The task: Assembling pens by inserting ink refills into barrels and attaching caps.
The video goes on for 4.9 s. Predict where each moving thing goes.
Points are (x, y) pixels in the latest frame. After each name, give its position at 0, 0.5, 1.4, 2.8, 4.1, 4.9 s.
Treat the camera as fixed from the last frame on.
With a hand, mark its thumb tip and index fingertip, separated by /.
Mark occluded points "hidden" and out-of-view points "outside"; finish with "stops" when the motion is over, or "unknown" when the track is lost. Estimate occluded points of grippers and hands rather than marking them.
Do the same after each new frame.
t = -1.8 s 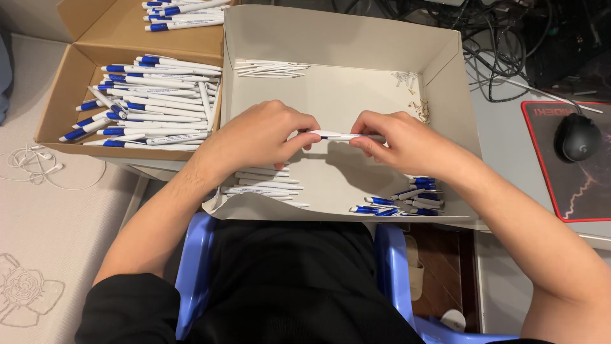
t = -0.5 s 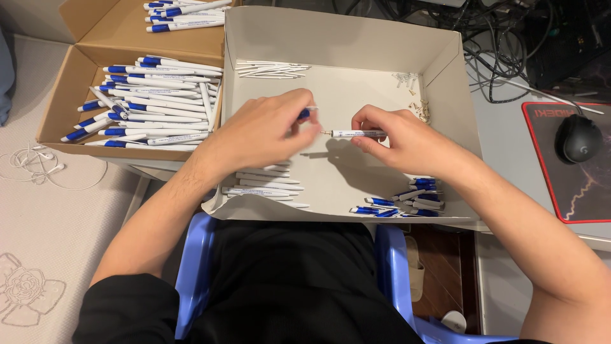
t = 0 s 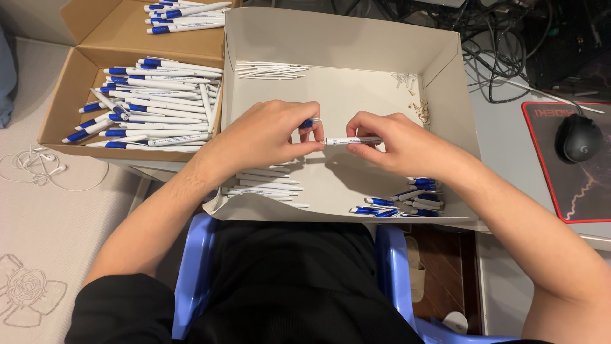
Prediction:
white pen barrel: (354, 140) (355, 139) (357, 138) (366, 120) (297, 63) (326, 71)
blue pen cap with white clip: (306, 123) (305, 120) (302, 120) (244, 93) (230, 77) (261, 82)
thin white ink refill: (323, 142) (320, 141) (323, 137) (299, 98) (263, 67) (278, 67)
left hand: (318, 150)/(310, 140) (303, 141)/(305, 136) (310, 140)/(302, 136) (256, 100)/(244, 107) (244, 87)/(227, 88) (282, 98)/(253, 101)
right hand: (355, 145)/(351, 141) (356, 145)/(352, 139) (357, 144)/(355, 139) (371, 131)/(363, 126) (308, 66)/(301, 78) (304, 82)/(301, 94)

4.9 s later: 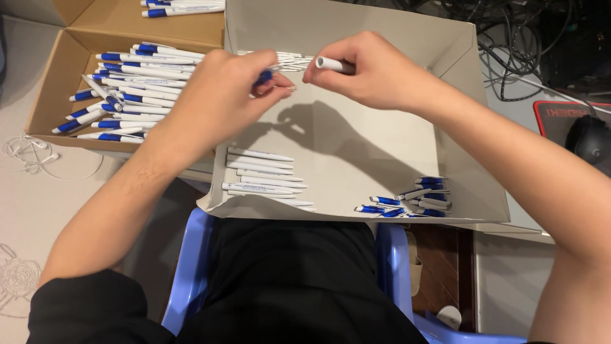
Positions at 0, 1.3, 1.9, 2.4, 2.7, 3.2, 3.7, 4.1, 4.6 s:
white pen barrel: (336, 65) (402, 72) (394, 93) (399, 95) (402, 92) (408, 96) (346, 188) (351, 175) (415, 65)
blue pen cap with white clip: (266, 75) (328, 135) (315, 135) (312, 132) (309, 134) (302, 133) (293, 131) (293, 129) (311, 123)
left hand: (287, 92)/(257, 95) (314, 137)/(328, 141) (308, 141)/(315, 136) (305, 140)/(313, 132) (302, 138)/(305, 136) (297, 138)/(297, 138) (286, 138)/(289, 131) (286, 136)/(291, 127) (304, 129)/(304, 124)
right hand: (312, 76)/(308, 89) (416, 76)/(414, 80) (394, 100)/(390, 102) (411, 95)/(421, 101) (413, 91)/(418, 97) (421, 93)/(431, 100) (348, 205)/(348, 193) (350, 187)/(351, 181) (454, 56)/(447, 67)

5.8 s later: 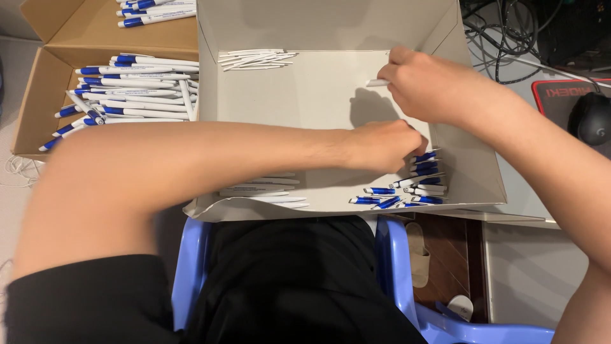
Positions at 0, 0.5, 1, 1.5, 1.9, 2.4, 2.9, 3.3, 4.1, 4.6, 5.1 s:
white pen barrel: (380, 83) (289, 138) (236, 165) (242, 164) (242, 164) (242, 164) (242, 164) hidden hidden hidden hidden
white pen barrel: hidden hidden hidden hidden hidden (143, 62) (237, 90) (338, 121) (332, 118) (341, 119) (340, 123)
blue pen cap with white clip: hidden hidden hidden hidden hidden (104, 70) (203, 96) (301, 123) (298, 117) (305, 118) (309, 125)
left hand: (388, 158)/(400, 159) (338, 300)/(338, 299) (283, 290)/(287, 290) (284, 339)/(284, 332) (110, 47)/(114, 47) (95, 64)/(107, 63) unknown
right hand: (401, 85)/(387, 87) (306, 148)/(296, 139) (249, 169)/(242, 158) (250, 168)/(242, 158) (349, 123)/(349, 124) (341, 115)/(340, 123) (371, 79)/(364, 70) (354, 122)/(347, 125) (351, 118)/(355, 134) (353, 123)/(355, 130) (356, 120)/(368, 138)

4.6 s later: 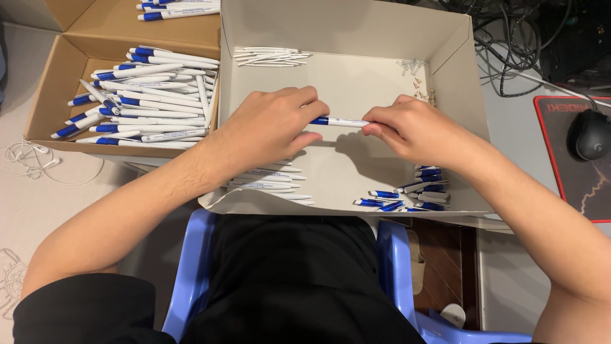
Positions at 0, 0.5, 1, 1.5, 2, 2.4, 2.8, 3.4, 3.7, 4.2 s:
white pen barrel: (355, 123) (354, 127) (356, 128) (353, 130) (356, 129) (355, 128) (357, 131) (357, 134) stops
blue pen cap with white clip: (320, 120) (323, 127) (327, 126) (324, 131) (319, 127) (318, 126) (318, 131) stops
left hand: (317, 134)/(316, 119) (307, 132)/(320, 119) (324, 128)/(311, 129) (322, 138)/(307, 141) (323, 132)/(313, 146) (319, 134)/(323, 125) (315, 140)/(316, 137) stops
right hand: (366, 127)/(367, 135) (370, 125)/(379, 143) (366, 130)/(376, 147) (366, 133)/(382, 148) (362, 134)/(382, 144) (365, 134)/(382, 148) (365, 136)/(376, 147) (363, 134)/(366, 143) (364, 141)/(367, 140) (365, 140)/(365, 137)

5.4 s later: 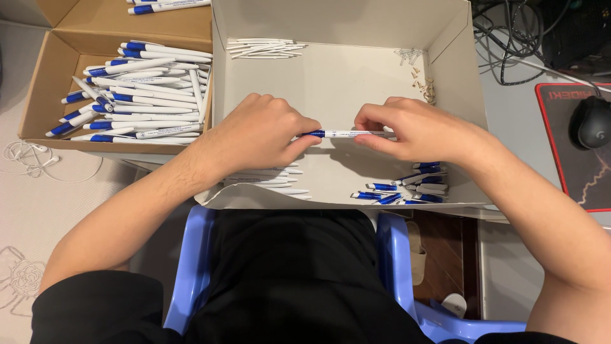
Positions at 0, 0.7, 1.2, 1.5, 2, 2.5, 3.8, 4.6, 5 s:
white pen barrel: (356, 134) (347, 157) (351, 141) (358, 139) (359, 141) (359, 142) (352, 144) (353, 146) (360, 144)
blue pen cap with white clip: (316, 134) (314, 157) (314, 141) (314, 140) (315, 141) stops
left hand: (313, 141)/(309, 143) (309, 165)/(306, 167) (310, 150)/(313, 146) (311, 149)/(312, 145) (311, 151)/(307, 148) (311, 150)/(308, 147) (312, 155)/(314, 149) (313, 156)/(315, 150) (315, 153)/(316, 145)
right hand: (361, 138)/(367, 137) (360, 155)/(366, 165) (360, 139)/(365, 150) (363, 144)/(365, 142) (361, 148)/(363, 142) (361, 146)/(369, 146) (358, 143)/(362, 148) (361, 147)/(363, 152) (361, 149)/(363, 147)

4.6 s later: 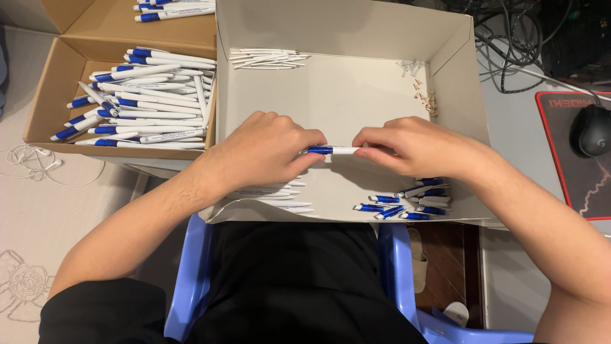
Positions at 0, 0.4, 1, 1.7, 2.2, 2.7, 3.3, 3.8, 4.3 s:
white pen barrel: (355, 150) (363, 148) (365, 142) (367, 138) (363, 145) (370, 142) (388, 133) (383, 111) (380, 101)
blue pen cap with white clip: (320, 150) (321, 149) (321, 144) (310, 123) (316, 126) (302, 112) (226, 99) (256, 90) (324, 88)
thin white ink refill: hidden hidden hidden (337, 138) (328, 146) (330, 137) (313, 129) (327, 115) (342, 103)
left hand: (316, 160)/(318, 153) (318, 157)/(319, 149) (315, 149)/(315, 148) (314, 133)/(308, 136) (320, 149)/(322, 139) (306, 139)/(306, 129) (265, 121)/(233, 120) (289, 110)/(276, 107) (324, 98)/(311, 93)
right hand: (363, 151)/(365, 157) (363, 153)/(365, 152) (366, 148)/(366, 145) (367, 143)/(369, 140) (364, 150)/(363, 145) (370, 145)/(362, 138) (387, 144)/(379, 131) (369, 120)/(362, 130) (364, 110)/(367, 112)

